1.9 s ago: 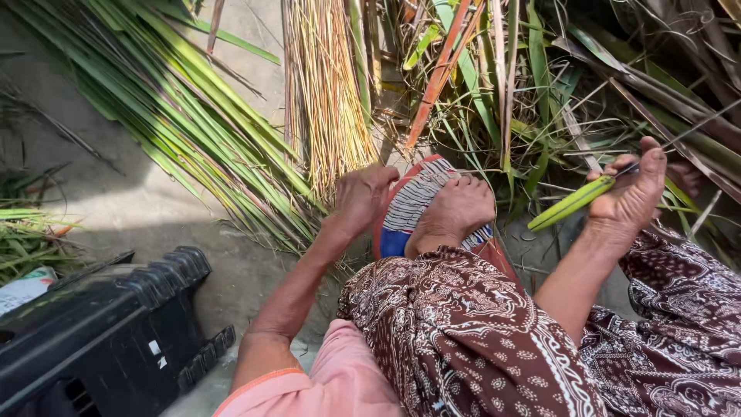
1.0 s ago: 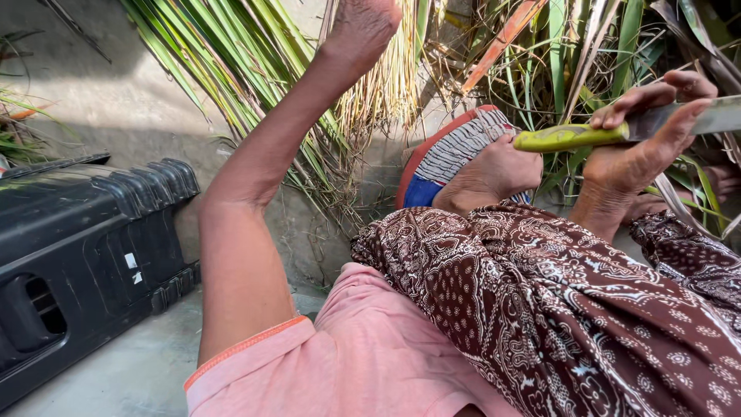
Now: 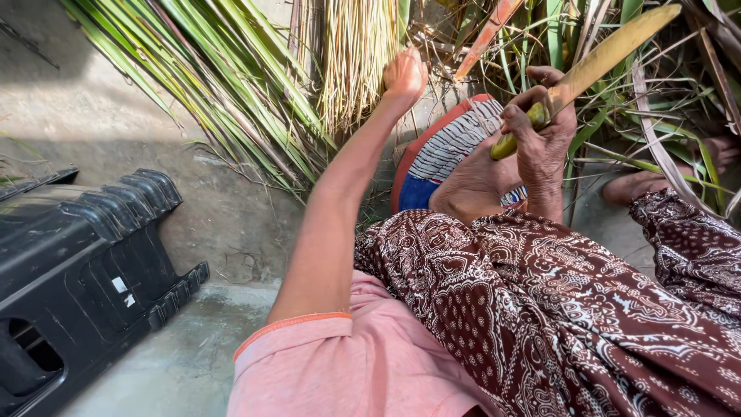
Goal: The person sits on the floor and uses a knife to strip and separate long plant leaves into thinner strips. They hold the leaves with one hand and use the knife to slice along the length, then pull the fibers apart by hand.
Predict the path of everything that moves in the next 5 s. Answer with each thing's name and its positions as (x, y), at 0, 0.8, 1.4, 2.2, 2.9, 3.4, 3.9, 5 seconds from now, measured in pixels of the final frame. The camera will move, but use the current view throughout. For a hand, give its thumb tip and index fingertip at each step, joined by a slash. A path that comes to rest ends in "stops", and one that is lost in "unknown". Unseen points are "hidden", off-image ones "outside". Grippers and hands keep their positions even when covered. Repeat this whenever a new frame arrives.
knife with yellow-green handle: (573, 86) (584, 84) (574, 83) (580, 87) (572, 76) (530, 100) (477, 59) (454, 90)
bundle of thin straw-colored leaf ribs: (357, 52) (357, 52) (357, 52) (363, 38) (354, 37) outside outside outside
left hand: (418, 65)/(414, 60) (430, 60)/(422, 72) (358, 60)/(357, 70) (359, 61)/(347, 44) (314, 43)/(324, 50) (331, 88)/(336, 78) (342, 85)/(342, 72) (403, 22)/(394, 20)
right hand: (509, 100)/(510, 113) (517, 102)/(517, 113) (516, 100)/(519, 108) (521, 100)/(529, 96) (510, 98)/(513, 106) (511, 99)/(530, 49) (463, 114)/(481, 62) (457, 123)/(466, 76)

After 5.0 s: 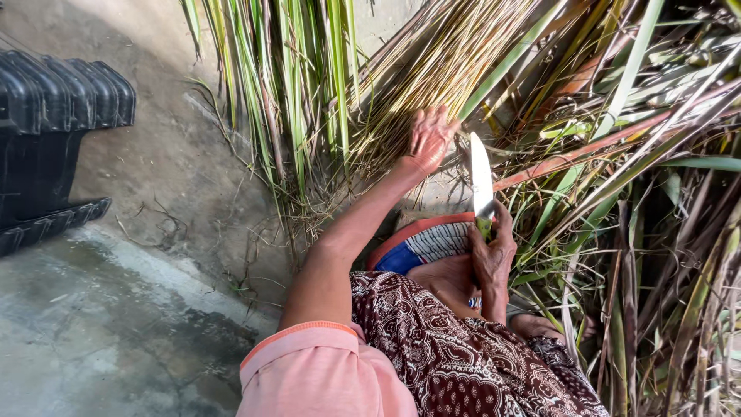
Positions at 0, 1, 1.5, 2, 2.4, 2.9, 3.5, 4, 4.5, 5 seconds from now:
knife with yellow-green handle: (483, 203) (539, 248) (582, 265) (577, 260) (570, 251) (573, 294) (611, 354) (666, 292) (632, 305) (677, 375)
bundle of thin straw-colored leaf ribs: (446, 64) (448, 73) (445, 65) (446, 76) (483, 83) (545, 59) stops
long dry brown leaf: hidden hidden hidden hidden hidden hidden hidden hidden (627, 346) (669, 348)
left hand: (453, 121)/(446, 114) (471, 202)/(480, 194) (454, 141)/(459, 115) (411, 88)/(393, 72) (451, 142)/(437, 95) (514, 174)/(527, 133) (567, 240)/(578, 196) (570, 243)/(575, 205) (565, 254)/(584, 228) (632, 279)/(652, 276)
right hand: (471, 227)/(498, 199) (539, 256)/(548, 240) (566, 290)/(591, 265) (562, 277)/(592, 257) (555, 271)/(584, 249) (575, 277)/(589, 279) (619, 347)/(629, 349) (649, 306)/(693, 300) (619, 309)/(628, 302) (661, 368)/(675, 372)

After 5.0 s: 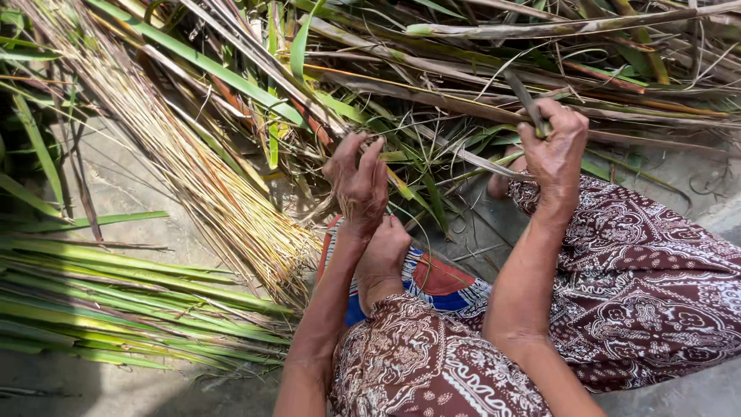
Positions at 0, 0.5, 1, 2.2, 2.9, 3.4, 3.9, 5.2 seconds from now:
knife with yellow-green handle: (533, 114) (611, 139) (546, 145) (384, 186) (380, 213) (378, 216) (376, 219) (349, 199)
long dry brown leaf: (498, 112) (510, 112) (463, 145) (388, 84) (378, 110) (368, 120) (354, 130) (368, 138)
left hand: (383, 155)/(381, 139) (328, 129)/(336, 141) (355, 163)/(333, 147) (303, 175)/(303, 177) (311, 186)/(313, 189) (314, 187)/(312, 192) (316, 195)/(315, 201) (329, 211)/(329, 220)
right hand: (523, 125)/(524, 118) (600, 131)/(608, 137) (516, 143)/(515, 140) (385, 201)/(369, 178) (384, 231)/(368, 207) (382, 232)/(367, 211) (377, 234)/(364, 211) (348, 212)/(354, 186)

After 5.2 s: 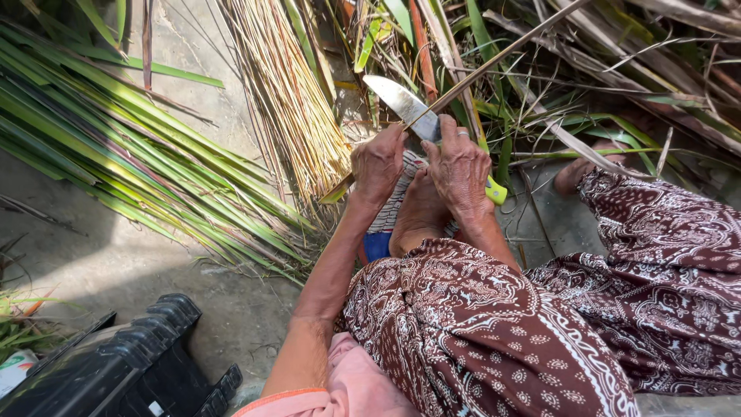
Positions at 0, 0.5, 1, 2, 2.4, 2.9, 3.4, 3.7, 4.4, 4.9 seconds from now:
knife with yellow-green handle: (431, 130) (464, 63) outside (503, 100) (504, 115) (511, 109) (476, 134) (474, 135) (449, 143) (450, 141)
long dry brown leaf: (480, 70) (445, 54) (397, 99) (415, 38) (410, 53) (375, 23) (377, 23) (384, 24) (397, 32) (408, 39)
left hand: (405, 134)/(400, 145) (328, 166)/(330, 182) (248, 237)/(251, 247) (426, 52)/(420, 56) (397, 25)/(371, 29) outside/(352, 11) (384, 13)/(382, 6) (393, 27)/(390, 12) (408, 20)/(403, 9) (401, 13)/outside
right hand: (424, 143)/(442, 117) (453, 75)/(477, 53) outside (466, 120)/(490, 97) (476, 135)/(481, 117) (503, 120)/(500, 97) (460, 142)/(467, 123) (460, 141)/(468, 124) (448, 141)/(454, 147) (449, 148)/(446, 119)

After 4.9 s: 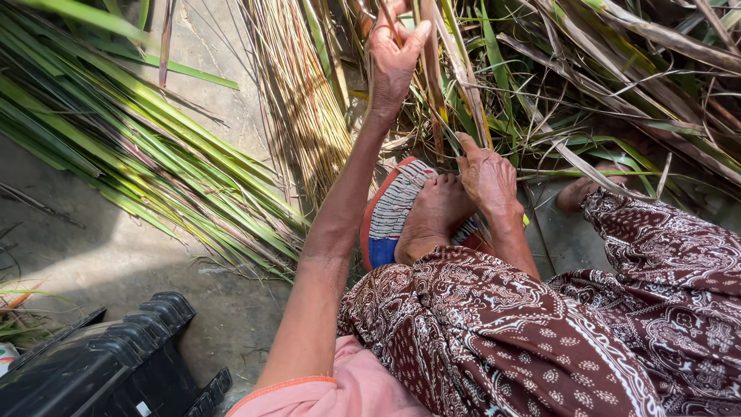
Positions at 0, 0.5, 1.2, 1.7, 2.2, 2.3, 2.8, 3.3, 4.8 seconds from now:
knife with yellow-green handle: (463, 153) (463, 147) (483, 119) (463, 131) (495, 119) (505, 115) (487, 145) (476, 129) (456, 140)
long dry brown leaf: (428, 52) (439, 68) (421, 72) (445, 70) (495, 75) (502, 75) (446, 72) stops
thin leaf midrib strip: hidden hidden hidden hidden hidden hidden (394, 59) (485, 46) (506, 79)
left hand: (424, 26)/(408, 5) (425, 79)/(431, 87) (411, 85)/(412, 100) (437, 99)/(441, 108) (397, 90)/(410, 90) (393, 87)/(405, 90) (392, 88)/(400, 85) (447, 114)/(454, 112) (457, 127)/(459, 129)
right hand: (462, 160)/(460, 131) (463, 154)/(471, 152) (479, 121)/(481, 123) (445, 138)/(451, 148) (461, 127)/(463, 138) (476, 124)/(477, 139) (490, 136)/(482, 144) (470, 137)/(483, 115) (449, 154)/(458, 116)

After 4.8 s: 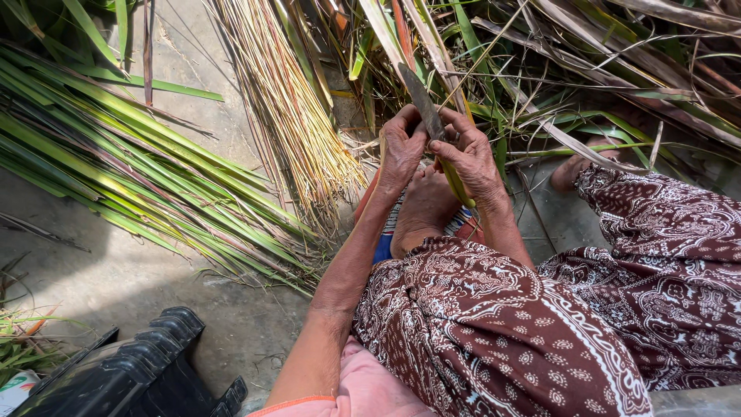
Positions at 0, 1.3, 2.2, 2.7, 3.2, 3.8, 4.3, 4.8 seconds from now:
knife with yellow-green handle: (434, 130) (463, 124) (492, 115) (442, 129) (448, 130) (511, 112) (432, 143) (474, 127)
thin leaf midrib strip: (477, 64) (485, 67) (498, 89) (485, 57) (478, 67) (478, 114) (470, 78) (483, 83)
left hand: (435, 118)/(437, 119) (424, 147)/(428, 149) (376, 208)/(379, 210) (434, 115)/(438, 116) (434, 130)/(434, 133) (404, 200)/(403, 202) (435, 120)/(432, 129) (407, 178)/(409, 180)
right hand: (429, 144)/(434, 106) (458, 123)/(465, 98) (489, 110)/(500, 86) (436, 136)/(441, 104) (446, 135)/(451, 105) (512, 107)/(514, 74) (428, 153)/(427, 115) (474, 125)/(473, 93)

